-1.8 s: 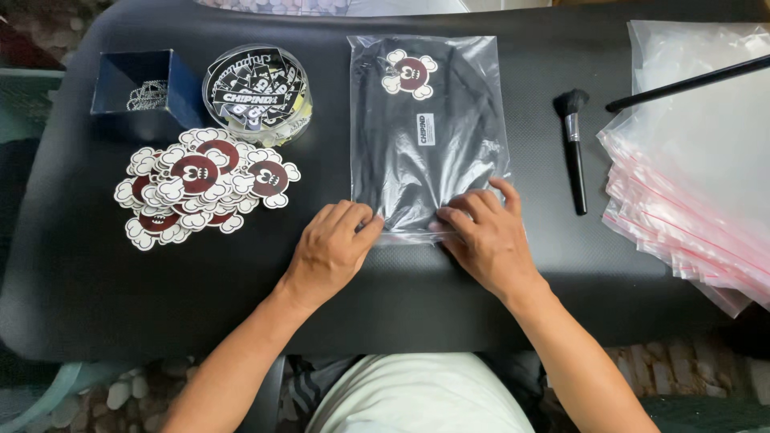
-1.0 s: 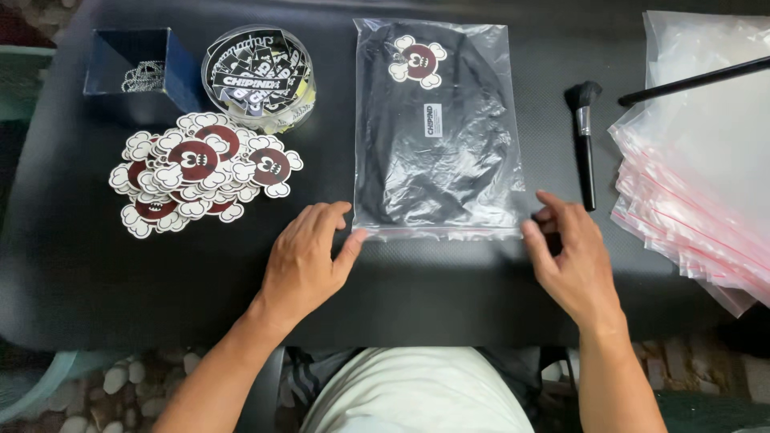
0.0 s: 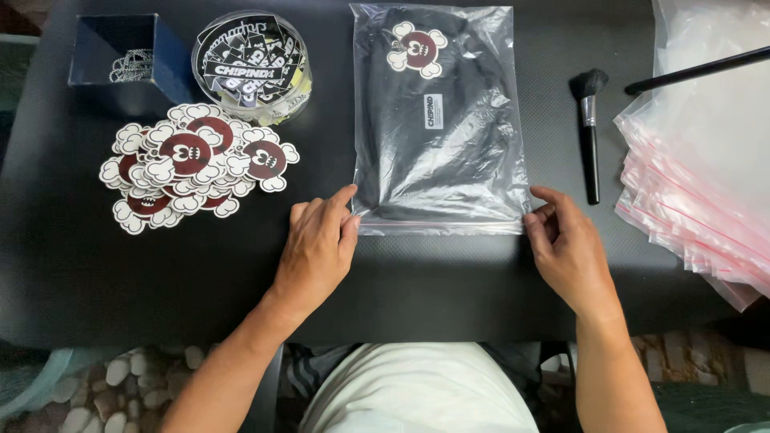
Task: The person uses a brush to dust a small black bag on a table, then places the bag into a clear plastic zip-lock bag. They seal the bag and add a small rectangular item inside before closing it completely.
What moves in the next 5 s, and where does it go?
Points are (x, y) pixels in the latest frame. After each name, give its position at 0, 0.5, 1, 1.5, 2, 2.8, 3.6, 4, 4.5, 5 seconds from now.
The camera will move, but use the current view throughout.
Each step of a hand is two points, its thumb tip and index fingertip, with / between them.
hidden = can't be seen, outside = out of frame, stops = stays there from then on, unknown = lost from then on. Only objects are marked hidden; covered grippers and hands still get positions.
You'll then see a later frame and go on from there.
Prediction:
clear zip-lock bag containing black fabric item: (439, 121) (436, 120) (430, 119) (422, 112) (424, 111) (439, 117) (441, 118) stops
rectangular black-and-white logo sticker: (244, 71) (244, 71) (244, 71) (251, 75) (235, 51) (466, 230) (432, 163) stops
left hand: (356, 217)/(357, 187) (394, 242)/(389, 209) (389, 228)/(392, 215) (384, 230)/(382, 220) (385, 230)/(383, 221) (425, 164)/(424, 170) (421, 198)/(426, 194) (384, 229)/(396, 219) (352, 222)/(342, 192) (347, 223)/(346, 189)
right hand: (530, 219)/(533, 191) (526, 198)/(536, 178) (298, 87)/(302, 88) (280, 86)/(286, 79) (270, 63)/(269, 57) (487, 267)/(481, 247) (430, 218)/(452, 177) (548, 219)/(565, 202) (535, 220)/(536, 188) (533, 223)/(537, 190)

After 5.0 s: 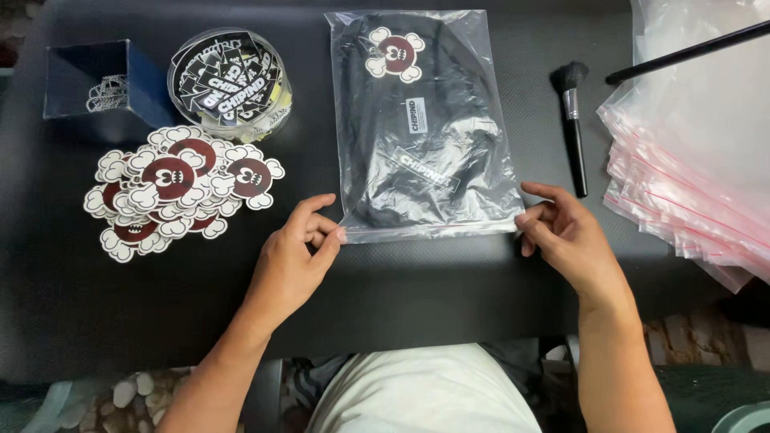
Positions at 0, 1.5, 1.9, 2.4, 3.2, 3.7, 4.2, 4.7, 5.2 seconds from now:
left hand: (337, 234)/(333, 200) (485, 224)/(480, 232) (488, 225)/(485, 225) (488, 224)/(485, 225) (485, 221)/(483, 229) (486, 221)/(483, 230) (487, 221)/(481, 230) (449, 232)/(448, 234) (429, 243)/(431, 232)
right hand: (524, 220)/(526, 186) (517, 220)/(517, 206) (519, 231)/(521, 214) (514, 222)/(513, 222) (517, 222)/(514, 214) (525, 220)/(524, 217) (505, 224)/(504, 220) (508, 224)/(505, 218) (497, 236)/(489, 226)

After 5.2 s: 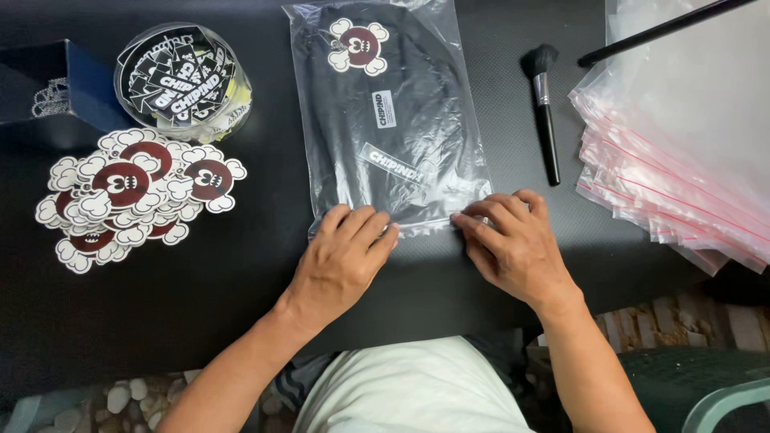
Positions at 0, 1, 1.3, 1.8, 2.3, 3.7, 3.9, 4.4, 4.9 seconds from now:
left hand: (395, 239)/(397, 228) (398, 260)/(396, 231) (399, 263)/(397, 232) (424, 265)/(417, 227) (426, 268)/(417, 226) (438, 265)/(417, 227) (437, 265)/(418, 227) stops
right hand: (465, 228)/(456, 219) (478, 239)/(461, 214) (484, 238)/(473, 214) (481, 239)/(472, 215) (481, 243)/(471, 215) (474, 249)/(462, 217) (472, 247)/(456, 218) stops

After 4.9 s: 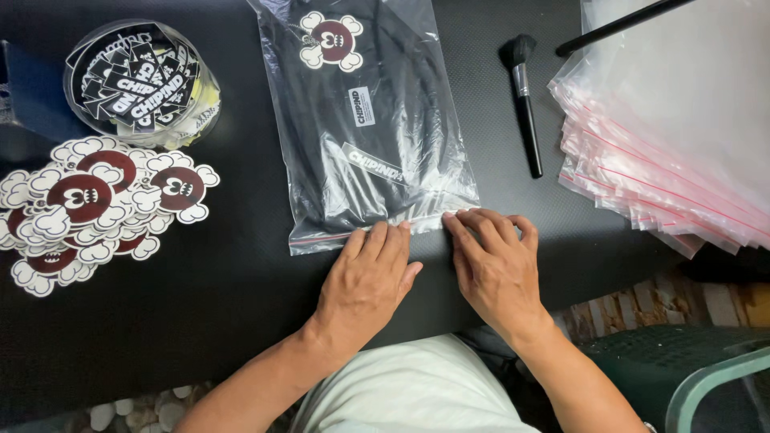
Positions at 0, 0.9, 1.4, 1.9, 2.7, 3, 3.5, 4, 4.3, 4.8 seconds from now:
left hand: (423, 264)/(407, 225) (422, 264)/(406, 224) (421, 263)/(406, 223) (322, 249)/(309, 235) (295, 241)/(301, 245) (296, 244)/(303, 250) (298, 258)/(301, 242) (300, 249)/(304, 249) stops
right hand: (456, 239)/(444, 216) (451, 244)/(437, 217) (471, 231)/(468, 209) (471, 233)/(468, 210) (470, 230)/(465, 208) (469, 231)/(465, 208) (469, 233)/(466, 209) (469, 235)/(469, 206) (436, 239)/(445, 216) (329, 246)/(328, 238)

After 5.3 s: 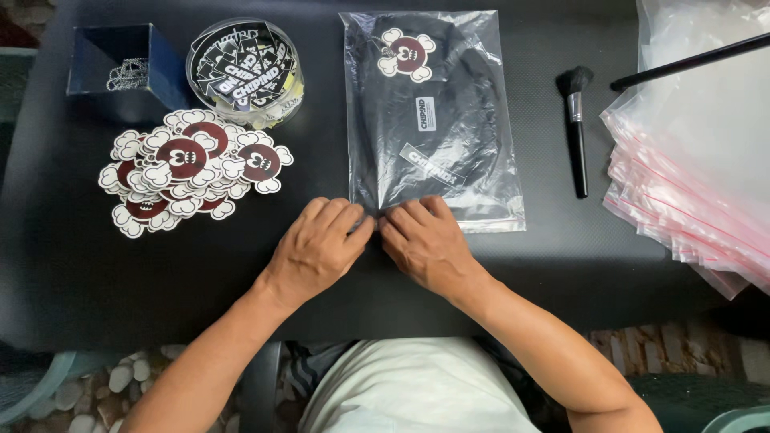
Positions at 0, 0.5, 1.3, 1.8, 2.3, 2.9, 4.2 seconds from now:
left hand: (366, 226)/(372, 219) (359, 220)/(366, 221) (363, 225)/(377, 217) (397, 230)/(394, 216) (408, 230)/(405, 222) (403, 227)/(405, 230) (402, 230)/(404, 234)
right hand: (377, 229)/(385, 225) (406, 226)/(410, 222) (438, 228)/(438, 219) (449, 222)/(443, 215) (447, 225)/(445, 221) (454, 229)/(446, 222) (457, 240)/(443, 227)

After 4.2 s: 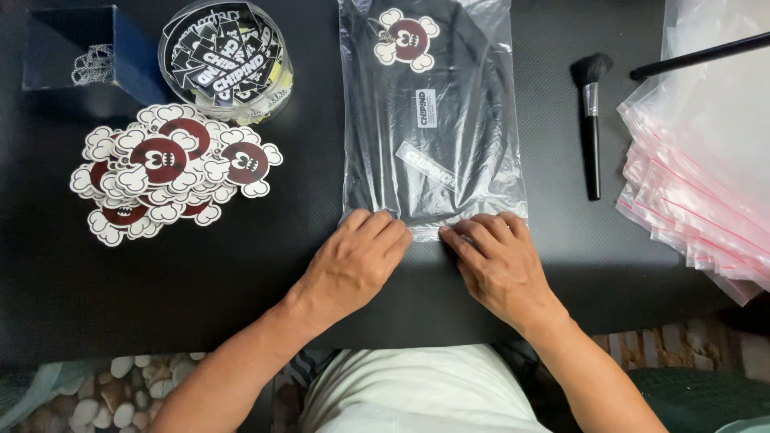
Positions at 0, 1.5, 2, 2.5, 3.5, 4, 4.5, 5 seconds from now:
left hand: (399, 240)/(402, 242) (425, 255)/(420, 233) (443, 263)/(426, 229) (444, 272)/(426, 228) (412, 269)/(377, 232) (410, 266)/(370, 231) (385, 263)/(351, 232) (436, 260)/(420, 229)
right hand: (458, 247)/(444, 232) (453, 260)/(436, 231) (449, 253)/(434, 231) (457, 256)/(442, 230) (468, 255)/(470, 229) (496, 251)/(493, 230) (530, 241)/(539, 224) (514, 224)/(524, 231)

